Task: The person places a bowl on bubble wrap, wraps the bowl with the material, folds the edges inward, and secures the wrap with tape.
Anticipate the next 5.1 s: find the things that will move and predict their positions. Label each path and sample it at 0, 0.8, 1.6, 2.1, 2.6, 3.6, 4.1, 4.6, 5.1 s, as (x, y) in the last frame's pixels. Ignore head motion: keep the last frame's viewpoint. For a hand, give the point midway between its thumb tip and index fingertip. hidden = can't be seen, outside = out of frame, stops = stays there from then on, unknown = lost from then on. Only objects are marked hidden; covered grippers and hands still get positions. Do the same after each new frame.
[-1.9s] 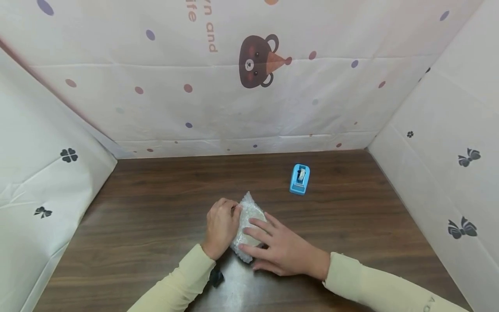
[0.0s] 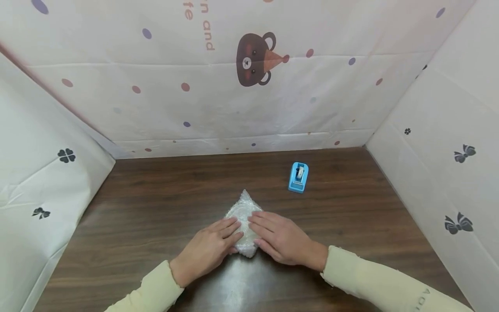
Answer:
clear tape strip: hidden hidden hidden (301, 186) (298, 194) (246, 207) (244, 206) (247, 204) (247, 197)
right hand: (253, 234) (300, 183) (303, 181) (302, 193) (300, 198) (248, 215) (249, 214) (253, 211) (255, 201)

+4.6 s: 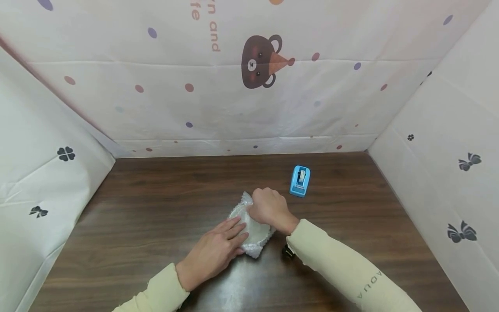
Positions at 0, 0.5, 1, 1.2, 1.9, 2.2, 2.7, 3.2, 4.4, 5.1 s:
clear tape strip: hidden hidden hidden hidden hidden (299, 202) (298, 202) (260, 223) (260, 217) (256, 217)
right hand: (255, 214) (256, 204) (289, 181) (307, 183) (304, 186) (302, 203) (301, 204) (267, 231) (264, 224) (260, 222)

